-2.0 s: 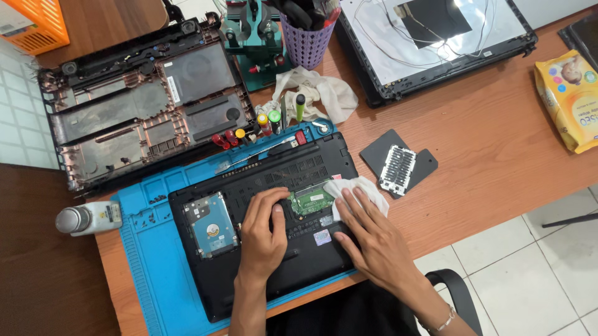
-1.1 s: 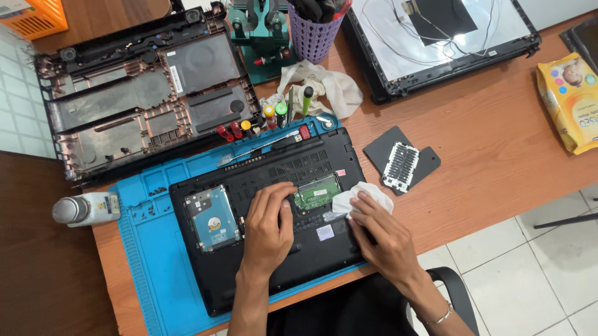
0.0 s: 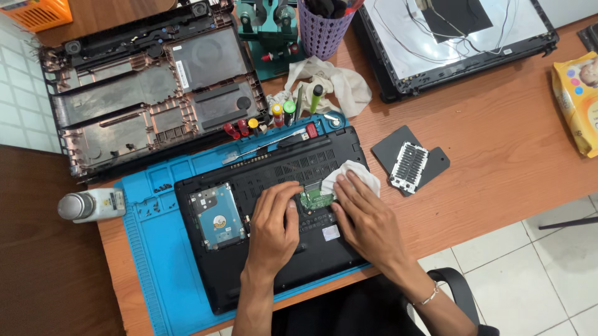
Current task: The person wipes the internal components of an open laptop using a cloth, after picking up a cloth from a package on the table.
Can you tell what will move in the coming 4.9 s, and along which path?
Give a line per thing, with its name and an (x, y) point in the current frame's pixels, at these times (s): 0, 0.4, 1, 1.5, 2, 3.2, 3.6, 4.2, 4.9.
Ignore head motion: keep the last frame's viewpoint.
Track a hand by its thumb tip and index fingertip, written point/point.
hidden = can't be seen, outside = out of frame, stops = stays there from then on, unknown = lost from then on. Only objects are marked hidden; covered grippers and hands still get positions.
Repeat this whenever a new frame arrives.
white wet wipe: (351, 179) (331, 186) (330, 191) (332, 180) (335, 179) (358, 175) (349, 195) (351, 203) (368, 205)
right hand: (336, 206)/(336, 185) (319, 214)/(316, 193) (316, 220)/(313, 199) (336, 212)/(315, 184) (345, 213)/(316, 179) (367, 207)/(338, 175) (359, 222)/(329, 201) (359, 233)/(333, 207) (364, 234)/(348, 202)

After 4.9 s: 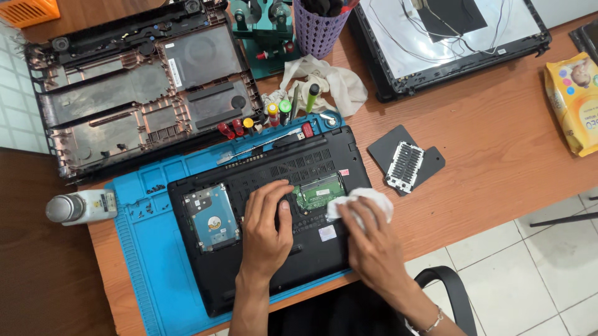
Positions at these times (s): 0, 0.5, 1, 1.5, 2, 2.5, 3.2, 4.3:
white wet wipe: (363, 205) (349, 208) (320, 207) (323, 208) (318, 194) (328, 209) (322, 223) (393, 232)
right hand: (358, 235)/(342, 203) (327, 243)/(327, 210) (301, 244)/(301, 207) (305, 248)/(301, 213) (292, 231)/(296, 195) (313, 238)/(310, 221) (309, 260)/(302, 235) (358, 270)/(374, 226)

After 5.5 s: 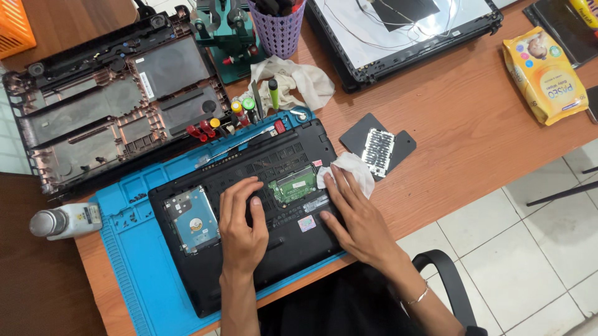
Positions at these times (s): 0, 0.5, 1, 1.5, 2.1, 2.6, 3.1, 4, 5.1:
white wet wipe: (348, 175) (349, 178) (331, 148) (335, 156) (321, 121) (332, 134) (353, 184) (350, 217) (377, 226)
right hand: (322, 214)/(327, 173) (321, 225)/(328, 181) (303, 197)/(310, 149) (307, 207)/(315, 159) (295, 157)/(303, 117) (318, 160)/(324, 128) (338, 225)/(341, 181) (339, 265)/(332, 225) (368, 265)/(363, 240)

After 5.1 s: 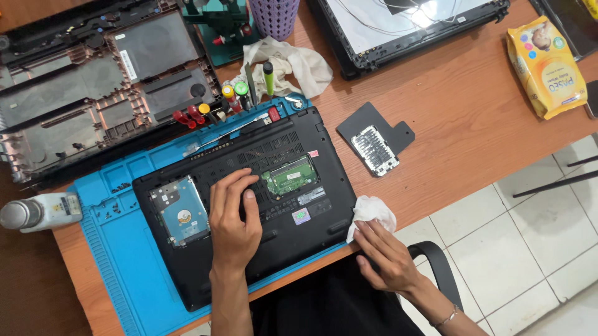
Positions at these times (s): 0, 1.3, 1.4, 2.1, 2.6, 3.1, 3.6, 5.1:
white wet wipe: (371, 217) (352, 211) (357, 208) (349, 178) (355, 188) (340, 159) (320, 211) (300, 217)
left hand: (248, 190)/(254, 179) (249, 190)/(254, 178) (249, 190)/(254, 178) (247, 191)/(251, 177) (249, 190)/(252, 177) (248, 191)/(252, 177) (251, 195)/(258, 184) (296, 235)/(294, 214)
right hand: (361, 256)/(356, 232) (342, 252)/(338, 222) (346, 246)/(342, 219) (329, 230)/(331, 184) (344, 230)/(339, 194) (322, 206)/(322, 163) (318, 239)/(308, 227) (346, 192)/(337, 184)

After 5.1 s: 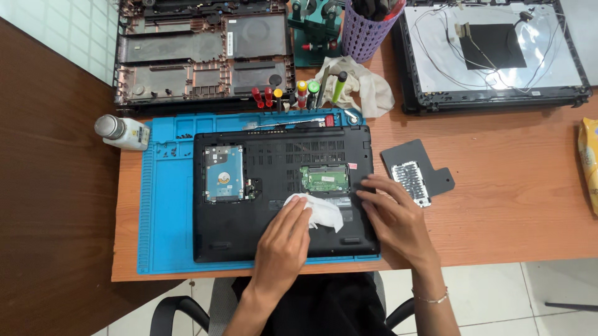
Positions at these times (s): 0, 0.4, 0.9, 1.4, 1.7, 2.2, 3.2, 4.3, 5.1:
white wet wipe: (314, 212) (343, 209) (334, 248) (353, 250) (351, 254) (350, 258) (367, 238) (316, 264) (351, 270)
left hand: (305, 228)/(310, 207) (331, 232)/(342, 200) (323, 258)/(340, 237) (334, 259)/(360, 242) (336, 264)/(360, 244) (341, 270)/(364, 250) (359, 260)/(374, 230) (307, 276)/(328, 255) (340, 278)/(361, 258)
right hand: (364, 206)/(358, 194) (367, 197)/(360, 186) (370, 194)/(363, 185) (376, 192)/(363, 184) (378, 193)/(364, 184) (381, 194)/(364, 184) (385, 187)/(373, 175) (385, 188)/(371, 175) (386, 187)/(375, 170)

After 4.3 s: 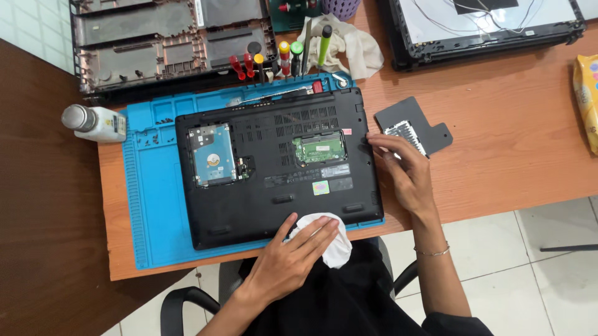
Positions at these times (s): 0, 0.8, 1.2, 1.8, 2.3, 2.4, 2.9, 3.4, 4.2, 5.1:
white wet wipe: (323, 238) (359, 240) (335, 233) (324, 218) (295, 224) (311, 218) (273, 237) (314, 235) (298, 241) (324, 211)
left hand: (315, 251)/(335, 228) (348, 250)/(369, 228) (335, 257)/(344, 223) (336, 244)/(327, 208) (306, 248)/(301, 214) (320, 242)/(316, 209) (284, 254)/(287, 224) (320, 251)/(327, 225) (308, 256)/(315, 232) (331, 230)/(333, 203)

